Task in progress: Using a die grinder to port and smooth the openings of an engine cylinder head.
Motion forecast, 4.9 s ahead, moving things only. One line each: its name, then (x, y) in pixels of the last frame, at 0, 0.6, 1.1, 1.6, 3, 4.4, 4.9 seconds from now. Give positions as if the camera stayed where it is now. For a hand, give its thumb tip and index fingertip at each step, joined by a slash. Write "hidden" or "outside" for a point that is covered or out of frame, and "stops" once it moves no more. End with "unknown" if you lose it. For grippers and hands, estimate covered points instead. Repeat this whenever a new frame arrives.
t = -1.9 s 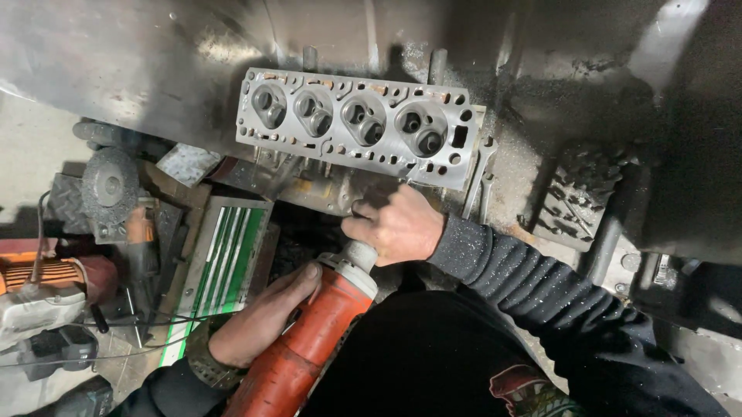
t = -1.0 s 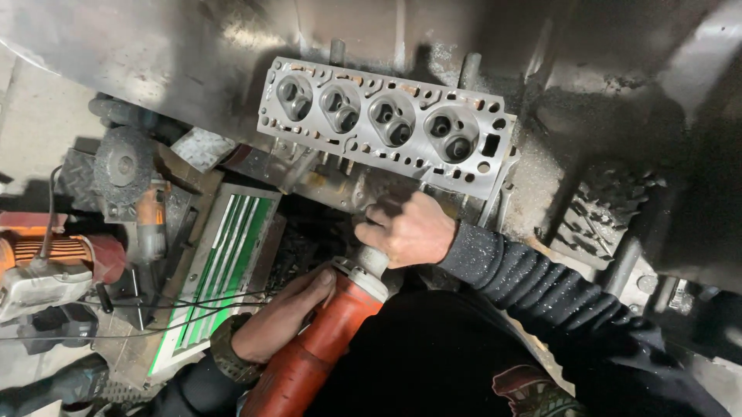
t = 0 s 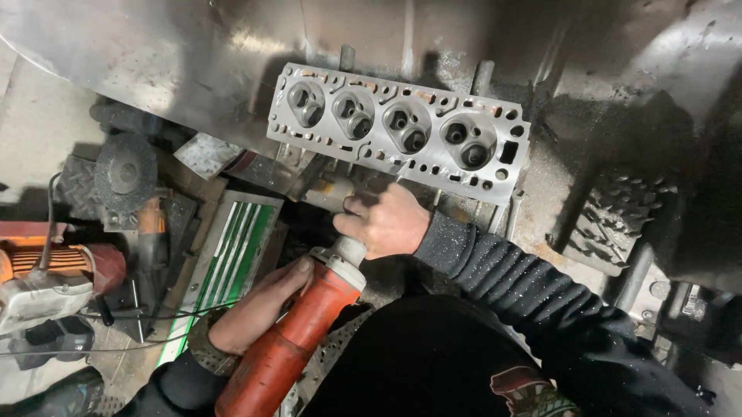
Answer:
red-orange die grinder: (307, 321) (305, 314) (305, 316) (305, 322) (295, 316) (231, 205) (231, 216)
left hand: (303, 265)/(304, 295) (301, 259)/(302, 289) (303, 261)/(304, 290) (303, 262)/(303, 293) (292, 259)/(300, 290) (275, 159)/(242, 185) (267, 165)/(238, 192)
right hand: (359, 233)/(349, 220) (351, 231)/(352, 217) (358, 230)/(350, 217) (356, 234)/(348, 216) (345, 230)/(336, 211) (330, 149)/(335, 154) (328, 162)/(333, 161)

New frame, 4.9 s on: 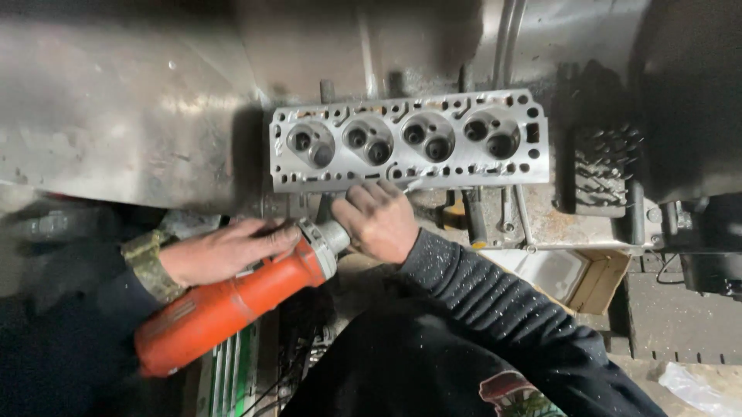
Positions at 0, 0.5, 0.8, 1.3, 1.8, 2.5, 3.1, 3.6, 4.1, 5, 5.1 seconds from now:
red-orange die grinder: (264, 290) (283, 317) (333, 355) (401, 377) (409, 385) (413, 385) (405, 387) (379, 385) (376, 379) (342, 387) (335, 387)
left hand: (288, 230)/(264, 264) (295, 252)/(303, 277) (331, 294)/(350, 321) (369, 320)/(386, 349) (368, 330)/(403, 349) (374, 327)/(411, 350) (372, 321)/(408, 340) (367, 311)/(370, 325) (361, 317)/(368, 322) (311, 331)/(332, 355) (306, 331)/(324, 362)
right hand: (340, 211)/(343, 209) (336, 242)/(344, 219) (361, 254)/(352, 238) (401, 273)/(372, 262) (396, 283)/(376, 273) (395, 284)/(387, 269) (397, 283)/(382, 268) (377, 269)/(374, 266) (372, 263)/(363, 269) (328, 275)/(320, 277) (321, 275)/(311, 278)

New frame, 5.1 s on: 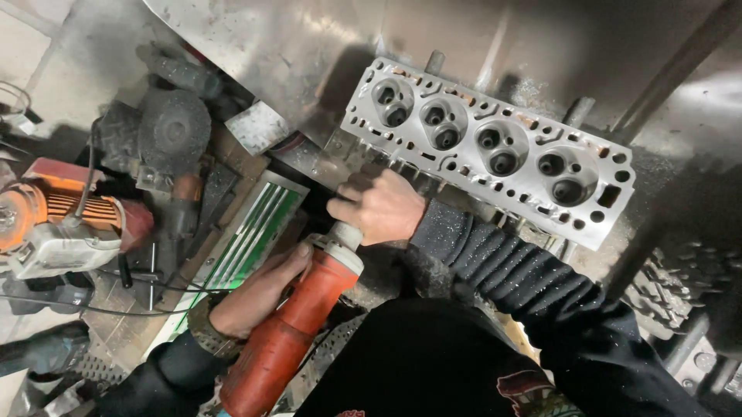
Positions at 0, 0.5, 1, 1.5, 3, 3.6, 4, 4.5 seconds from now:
red-orange die grinder: (305, 307) (289, 296) (275, 294) (274, 296) (269, 297) (272, 293) (272, 297) (273, 300)
left hand: (303, 248)/(306, 282) (292, 238)/(307, 239) (285, 238)/(298, 241) (283, 237)/(296, 239) (277, 246)/(296, 245) (268, 240)/(290, 235) (272, 234)/(278, 273) (274, 256)/(290, 239)
right hand: (340, 206)/(330, 205) (332, 203)/(307, 193) (323, 199)/(302, 193) (320, 201)/(301, 194) (324, 204)/(301, 196) (327, 204)/(300, 193) (327, 207)/(302, 198) (324, 206)/(296, 195)

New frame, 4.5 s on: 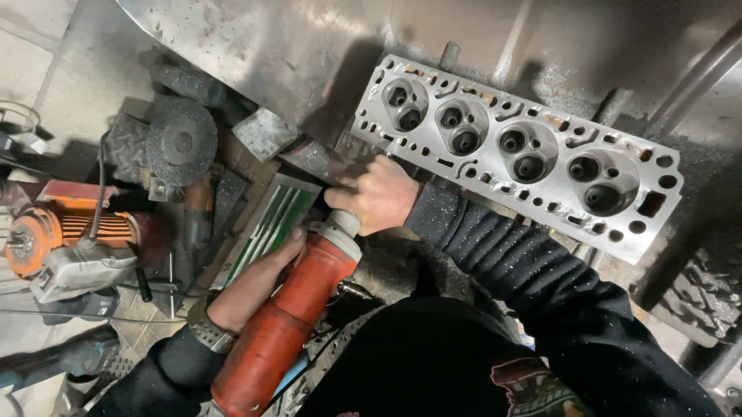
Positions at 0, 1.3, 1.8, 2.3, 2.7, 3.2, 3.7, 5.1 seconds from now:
red-orange die grinder: (299, 298) (294, 291) (295, 294) (296, 290) (297, 290) (293, 286) (288, 285) (260, 273)
left hand: (298, 255)/(312, 237) (291, 227)/(312, 261) (294, 237)/(313, 263) (295, 232)/(302, 230) (291, 235)/(309, 231) (286, 225)/(306, 237) (286, 228)/(305, 244) (271, 213)/(265, 244)
right hand: (346, 204)/(318, 193) (338, 199)/(313, 191) (348, 206)/(317, 193) (341, 199)/(315, 194) (341, 197)/(316, 191) (337, 194)/(312, 188) (333, 192)/(309, 185) (311, 180)/(310, 179)

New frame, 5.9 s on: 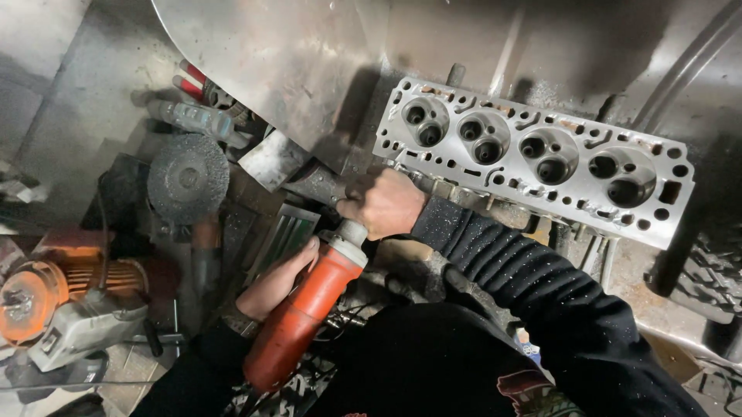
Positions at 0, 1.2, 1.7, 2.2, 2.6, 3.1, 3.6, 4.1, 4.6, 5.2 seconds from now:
left hand: (323, 244)/(331, 269) (318, 255)/(320, 258) (315, 253)/(323, 265) (320, 252)/(325, 277) (313, 257)/(324, 273) (309, 256)/(315, 282) (310, 250)/(322, 261) (307, 252)/(322, 265) (309, 254)/(320, 272) (313, 241)/(323, 256)
right hand: (342, 205)/(337, 204) (342, 213)/(325, 211) (348, 212)/(333, 210) (348, 211)/(329, 208) (346, 211)/(327, 209) (349, 214)/(326, 210) (344, 213)/(322, 206) (342, 213)/(320, 207) (344, 210)/(330, 210) (344, 201)/(329, 200)

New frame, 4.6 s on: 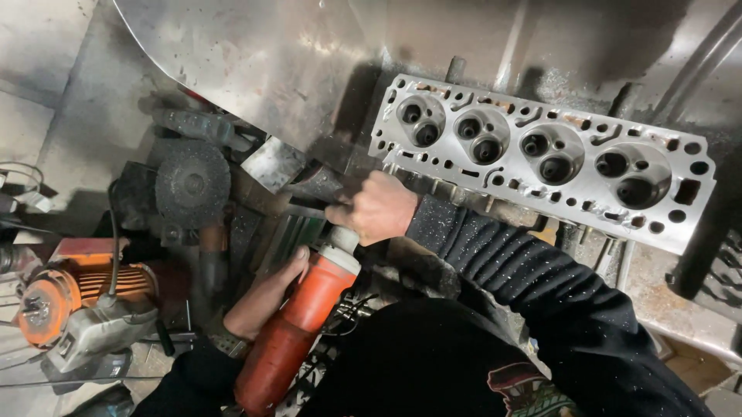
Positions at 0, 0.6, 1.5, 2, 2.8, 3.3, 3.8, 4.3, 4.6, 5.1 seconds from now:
red-orange die grinder: (304, 306) (305, 298) (298, 297) (300, 303) (303, 301) (303, 301) (287, 276) (269, 263) (263, 294) (288, 264)
left hand: (306, 257)/(319, 275) (310, 245)/(322, 258) (306, 240)/(315, 246) (304, 249)/(319, 260) (313, 246)/(326, 254) (316, 244)/(323, 255) (321, 220)/(322, 243) (343, 202)/(312, 251) (291, 227)/(299, 268) (293, 214)/(312, 223)
right hand: (338, 214)/(324, 213) (338, 204)/(324, 203) (340, 207)/(326, 200) (339, 209)/(318, 203) (342, 206)/(326, 204) (349, 209)/(337, 204) (348, 199)/(339, 186) (349, 188)/(353, 181) (329, 218)/(339, 200) (318, 175)/(327, 175)

